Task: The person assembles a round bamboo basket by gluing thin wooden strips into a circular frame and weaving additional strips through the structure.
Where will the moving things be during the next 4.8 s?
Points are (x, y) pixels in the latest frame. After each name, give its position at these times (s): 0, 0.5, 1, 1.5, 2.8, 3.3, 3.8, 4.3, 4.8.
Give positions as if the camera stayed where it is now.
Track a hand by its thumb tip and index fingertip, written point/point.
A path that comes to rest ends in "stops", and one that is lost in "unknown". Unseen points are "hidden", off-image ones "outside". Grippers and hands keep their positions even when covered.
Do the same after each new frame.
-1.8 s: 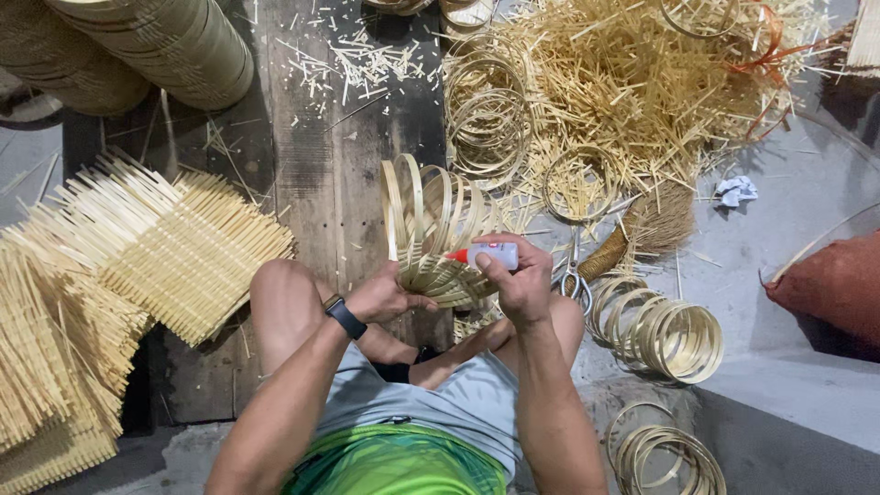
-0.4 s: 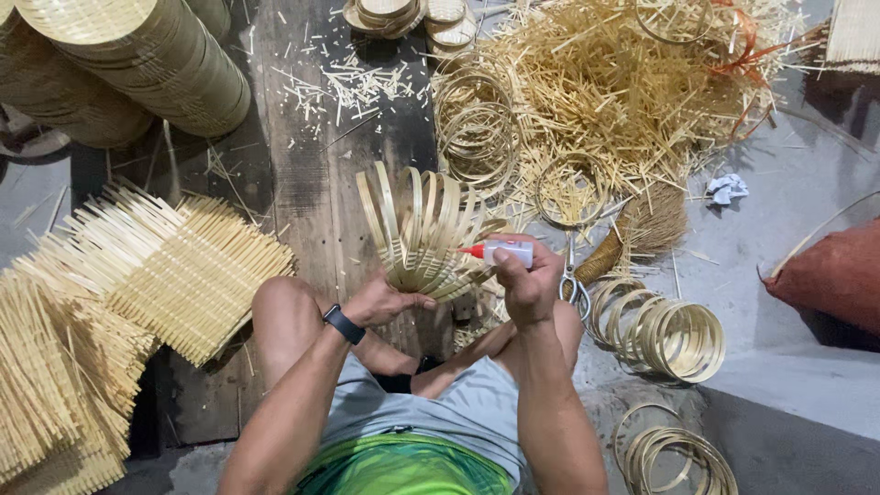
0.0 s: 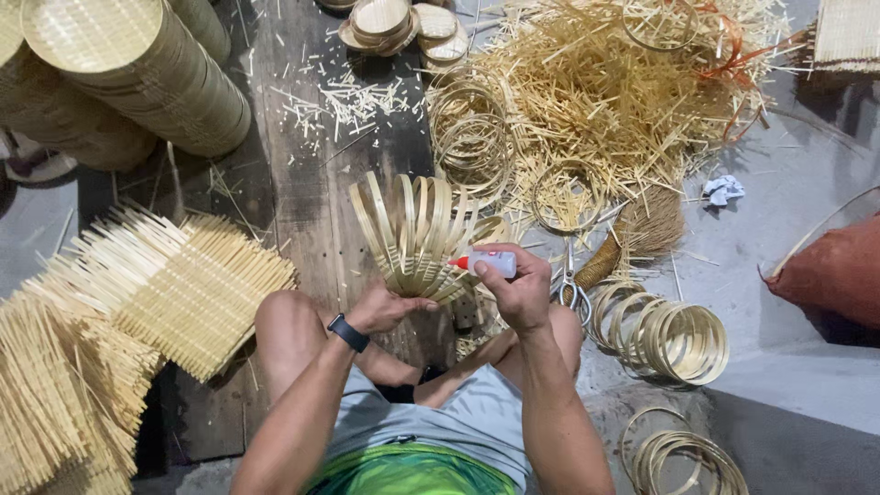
small white glue bottle with red nozzle: (488, 264) (508, 256) (519, 255) (520, 253) (510, 252) (502, 257) (480, 259) (408, 312) (403, 317)
bundle of bamboo rings: (415, 237) (430, 232) (434, 230) (428, 229) (406, 225) (400, 222) (364, 216) (340, 234) (447, 260)
left hand: (428, 303)/(434, 283) (438, 299)/(443, 270) (444, 296)/(445, 267) (440, 293)/(442, 273) (427, 287)/(426, 268) (421, 283)/(422, 267) (387, 286)/(393, 268) (353, 283)/(359, 274) (414, 289)/(424, 274)
right hand: (479, 265)/(478, 252) (500, 254)/(498, 245) (515, 254)/(510, 247) (515, 253)/(508, 245) (507, 249)/(501, 244) (497, 255)/(493, 246) (472, 275)/(478, 251) (416, 313)/(412, 304) (413, 324)/(416, 304)

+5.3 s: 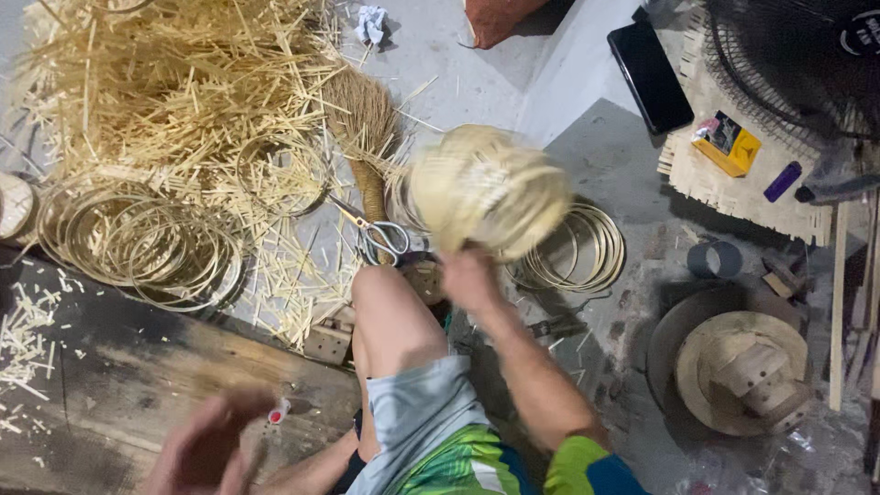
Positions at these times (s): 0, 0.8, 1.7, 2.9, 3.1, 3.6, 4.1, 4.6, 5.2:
bundle of bamboo rings: (488, 193) (593, 237) (560, 216) stops
bundle of bamboo rings: (151, 247) (151, 247) (151, 247) (207, 337) (224, 338) (168, 397) (152, 445) (132, 442) (129, 467)
left hand: (246, 412)/(206, 354) (202, 457)/(160, 408) (273, 375)/(185, 428) (274, 389)/(193, 436) (245, 410)/(189, 434) (278, 386)/(232, 367) (207, 433)/(200, 416) (185, 451)/(168, 436) outside
right hand: (450, 261)/(444, 254) (560, 269)/(592, 273) (274, 262)/(281, 201) (248, 275)/(237, 278) (261, 308)/(263, 290) (236, 343)/(229, 345) (241, 348)/(243, 337) (264, 325)/(262, 316) (261, 366)/(216, 373)

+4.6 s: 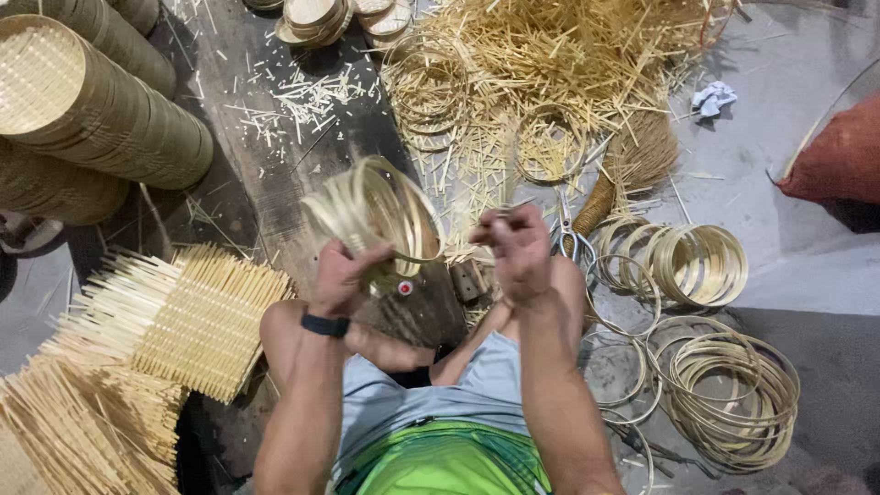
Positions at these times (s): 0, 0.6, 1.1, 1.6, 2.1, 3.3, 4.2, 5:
bundle of bamboo rings: (374, 214) (366, 225) (364, 228) (352, 228) (339, 238) (336, 239) (381, 239) (383, 230)
left hand: (384, 249)/(379, 232) (341, 271)/(341, 247) (339, 282)/(337, 260) (318, 274)/(320, 254) (325, 244)/(341, 237) (332, 262)/(339, 235) (354, 258)/(349, 240) (333, 253)/(331, 229)
right hand: (497, 229)/(501, 223) (456, 250)/(439, 226) (469, 250)/(456, 222) (444, 243)/(438, 236) (516, 226)/(507, 233) (508, 212)/(502, 199) (456, 244)/(460, 239) (405, 278)/(411, 271)

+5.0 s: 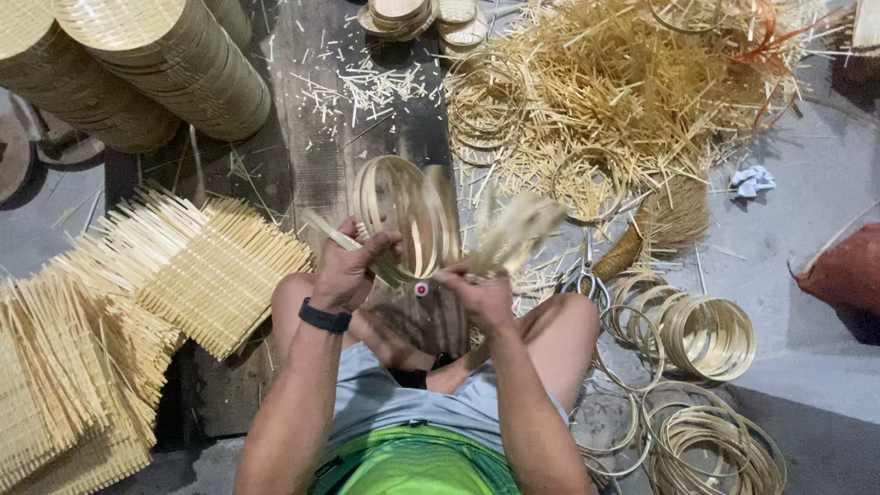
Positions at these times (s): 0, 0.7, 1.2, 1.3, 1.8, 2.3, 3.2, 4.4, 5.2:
bundle of bamboo rings: (433, 227) (447, 242) (449, 249) (451, 248) (449, 231) (518, 246) (500, 236) (492, 248) (441, 229)
left hand: (383, 236)/(383, 214) (350, 246)/(381, 241) (372, 241)/(386, 240) (376, 242)/(388, 241) (407, 253)/(410, 248) (294, 222)/(331, 228) (297, 208)/(319, 200) (279, 224)/(291, 226) (428, 298)/(427, 279)
right hand: (438, 277)/(444, 272) (461, 241)/(467, 234) (529, 251)/(513, 254) (532, 249)/(511, 246) (420, 274)/(420, 265) (495, 249)/(491, 239) (433, 273)/(429, 277) (411, 252)/(428, 231) (399, 251)/(403, 234)

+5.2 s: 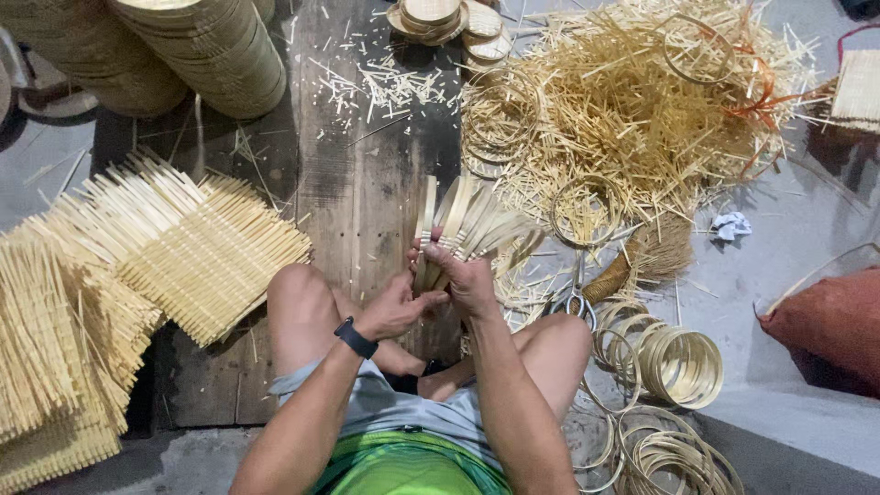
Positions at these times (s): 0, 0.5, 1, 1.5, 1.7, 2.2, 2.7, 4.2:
small white glue bottle with red nozzle: (427, 291) (427, 291) (427, 291) (427, 291) (427, 291) (427, 291) (427, 291) (495, 248)
bundle of bamboo rings: (467, 231) (449, 228) (439, 228) (431, 228) (419, 224) (414, 222) (408, 215) (432, 224)
left hand: (444, 298)/(441, 278) (441, 296)/(449, 295) (436, 281)/(448, 277) (440, 291)/(442, 296) (434, 282)/(440, 273) (432, 276)/(437, 271) (427, 264)/(429, 257) (434, 294)/(428, 289)
right hand: (431, 248)/(433, 232) (433, 262)/(430, 250) (429, 256)/(439, 239) (445, 250)/(445, 250) (445, 253)/(438, 253) (436, 244)/(437, 248) (440, 240)/(442, 247) (496, 258)/(486, 234)

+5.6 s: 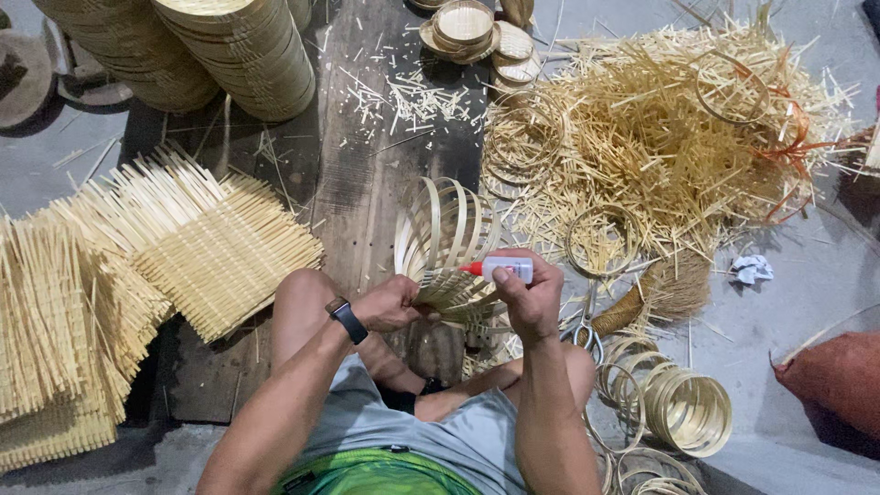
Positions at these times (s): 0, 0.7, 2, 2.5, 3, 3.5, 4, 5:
small white glue bottle with red nozzle: (502, 269) (504, 271) (495, 273) (510, 270) (521, 268) stops
left hand: (428, 312)/(420, 307) (432, 315)/(424, 313) (441, 318)/(448, 307) (442, 316)/(441, 311) (442, 317)/(443, 310) (441, 317)/(448, 305) (439, 315)/(446, 304) (440, 311)/(450, 290)

